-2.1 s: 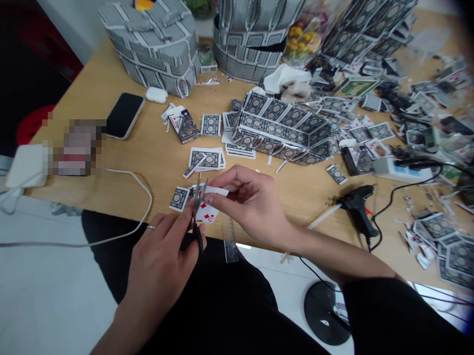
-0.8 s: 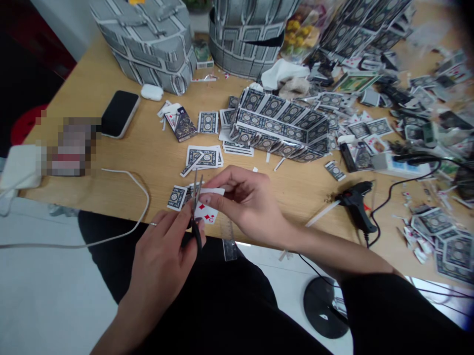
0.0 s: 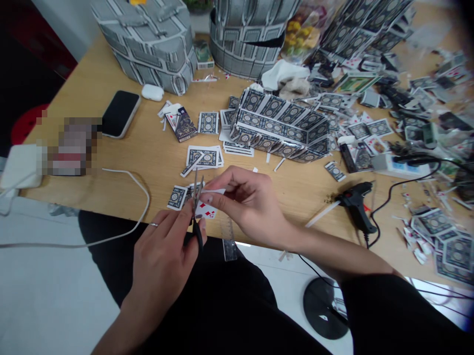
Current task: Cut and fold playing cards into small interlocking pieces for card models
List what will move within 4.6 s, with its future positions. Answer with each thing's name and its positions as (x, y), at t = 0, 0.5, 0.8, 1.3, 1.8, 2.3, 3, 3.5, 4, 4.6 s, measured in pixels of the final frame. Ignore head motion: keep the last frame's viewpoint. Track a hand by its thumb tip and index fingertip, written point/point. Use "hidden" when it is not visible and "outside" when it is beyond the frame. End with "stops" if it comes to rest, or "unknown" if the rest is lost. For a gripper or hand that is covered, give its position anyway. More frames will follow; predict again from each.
black-handled scissors: (195, 206) (196, 206) (196, 207) (196, 207) (196, 207) (196, 206) (197, 206) (176, 197) (155, 181) (153, 174)
playing card with black patterned back and folded end: (207, 203) (208, 204) (208, 204) (210, 204) (207, 203) (207, 204) (207, 204) (199, 193) (195, 179) (191, 181)
left hand: (198, 223)/(199, 200) (200, 223)/(201, 203) (198, 224)/(199, 205) (202, 224)/(201, 206) (202, 222)/(199, 206) (204, 221)/(200, 206) (205, 222)/(202, 210) (192, 207)/(184, 193) (162, 190)/(149, 184) (157, 179)/(150, 182)
right hand: (197, 206)/(208, 197) (196, 205)/(208, 196) (197, 203)/(207, 196) (200, 202)/(208, 197) (196, 203)/(206, 198) (196, 204)/(206, 200) (198, 202)/(206, 198) (200, 194)/(207, 190) (207, 192)/(206, 205) (215, 190)/(195, 193)

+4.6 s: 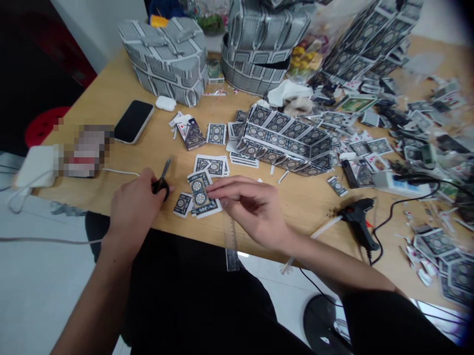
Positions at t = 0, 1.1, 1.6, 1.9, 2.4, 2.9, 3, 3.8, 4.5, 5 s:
black-handled scissors: (161, 179) (167, 171) (161, 169) stops
playing card with black patterned back and folded end: (203, 190) (214, 192) (211, 199) (224, 179) (215, 175) (212, 201) (211, 210) (190, 212) (207, 160) (213, 175)
six of diamonds playing card: (211, 166) (211, 166) (211, 166) (211, 166) (211, 166) (211, 166) (211, 166) (211, 169) (222, 163) (211, 165)
narrow patterned card strip: (199, 173) (199, 173) (199, 173) (199, 173) (199, 173) (199, 173) (199, 173) (201, 162) hidden hidden
left hand: (165, 184)/(158, 187) (168, 183)/(162, 184) (202, 204)/(202, 185) (224, 194)/(226, 167) (215, 182)/(218, 162) (212, 205)/(211, 206) (208, 211)/(207, 217) (188, 215)/(187, 226) (208, 161)/(195, 148) (210, 174)/(190, 155)
right hand: (224, 200)/(207, 202) (216, 187)/(212, 181) (211, 194)/(210, 187) (227, 182)/(231, 163) (227, 180)/(226, 166) (218, 200)/(212, 195) (215, 190)/(215, 184) (223, 172)/(221, 172) (228, 173)/(231, 158) (215, 192)/(219, 174)

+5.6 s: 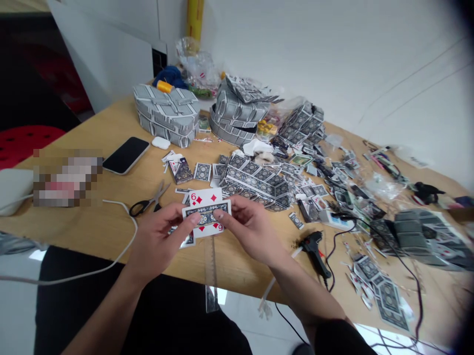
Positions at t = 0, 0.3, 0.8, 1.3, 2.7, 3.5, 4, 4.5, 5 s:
playing card with black patterned back and folded end: (207, 214) (208, 219) (209, 220) (207, 219) (206, 219) (203, 223) (205, 227) stops
six of diamonds playing card: (206, 209) (208, 215) (209, 217) (208, 216) (206, 217) (204, 221) (205, 225) stops
left hand: (198, 216)/(197, 221) (199, 220)/(196, 232) (198, 220)/(192, 239) (198, 219)/(193, 234) (197, 219)/(192, 234) (193, 219)/(192, 215) (194, 221)/(190, 221) (194, 223)/(192, 222) (194, 222)/(195, 214)
right hand: (212, 215)/(212, 212) (212, 219)/(215, 211) (213, 222)/(213, 211) (212, 218)/(210, 211) (211, 218)/(211, 212) (209, 219)/(207, 215) (207, 224)/(212, 218) stops

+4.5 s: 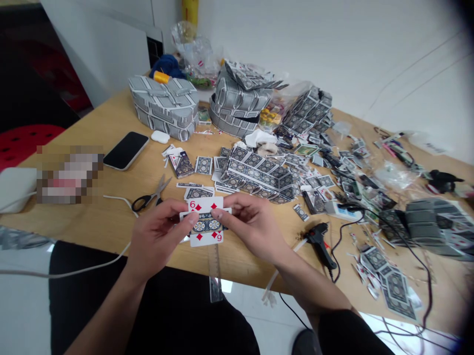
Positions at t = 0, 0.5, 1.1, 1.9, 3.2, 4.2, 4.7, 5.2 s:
playing card with black patterned back and folded end: (206, 221) (205, 222) (205, 226) (202, 229) (180, 225) stops
six of diamonds playing card: (206, 219) (205, 221) (206, 232) (202, 231) (205, 223) stops
left hand: (194, 217)/(192, 216) (194, 216)/(195, 208) (192, 220)/(200, 226) (193, 222)/(198, 206) (194, 218)/(198, 222) (194, 219)/(198, 226) (197, 218)/(200, 223) (196, 222)/(201, 226)
right hand: (208, 217)/(214, 214) (208, 220)/(212, 209) (216, 217)/(211, 225) (209, 219)/(203, 212) (213, 223)/(202, 203) (206, 218)/(205, 211) (208, 214)/(208, 210) (205, 220)/(206, 214)

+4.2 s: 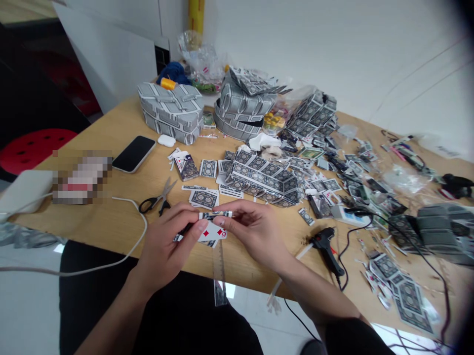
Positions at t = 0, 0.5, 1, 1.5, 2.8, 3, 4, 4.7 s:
six of diamonds playing card: (213, 227) (214, 226) (213, 228) (213, 232) (212, 234) (212, 234) (210, 233) (214, 242)
left hand: (200, 221)/(204, 229) (203, 220)/(206, 225) (202, 224)/(207, 229) (206, 227)/(207, 234) (202, 226)/(205, 233) (202, 225)/(207, 231) (200, 224)/(204, 230) (205, 229)/(202, 244)
right hand: (212, 220)/(211, 214) (214, 217)/(214, 212) (211, 222)/(212, 217) (213, 224)/(212, 226) (211, 223)/(210, 224) (213, 222)/(212, 226) (212, 221)/(220, 235) (210, 229)/(228, 245)

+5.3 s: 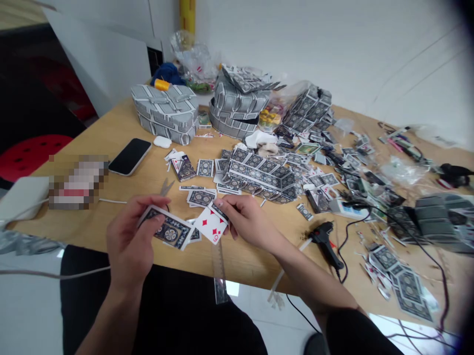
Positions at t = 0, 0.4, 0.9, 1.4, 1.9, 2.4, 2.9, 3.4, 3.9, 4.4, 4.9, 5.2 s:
playing card with black patterned back and folded end: (167, 228) (198, 227) (200, 228) (203, 227) (204, 233) (202, 237) (205, 218) (207, 218) stops
six of diamonds playing card: (212, 222) (202, 240) (194, 239) (193, 237) (194, 242) (192, 245) (192, 227) stops
left hand: (162, 212)/(165, 202) (197, 217)/(187, 202) (191, 208)/(193, 206) (191, 211)/(191, 220) (194, 214)/(194, 224) (192, 214)/(191, 213) (169, 200)/(171, 191) (219, 238)/(202, 191) (217, 236)/(204, 196) stops
right hand: (213, 200)/(224, 222) (202, 219)/(214, 235) (199, 230)/(209, 238) (200, 228)/(215, 237) (200, 237)/(213, 243) (198, 239)/(212, 245) (204, 219)/(218, 231) stops

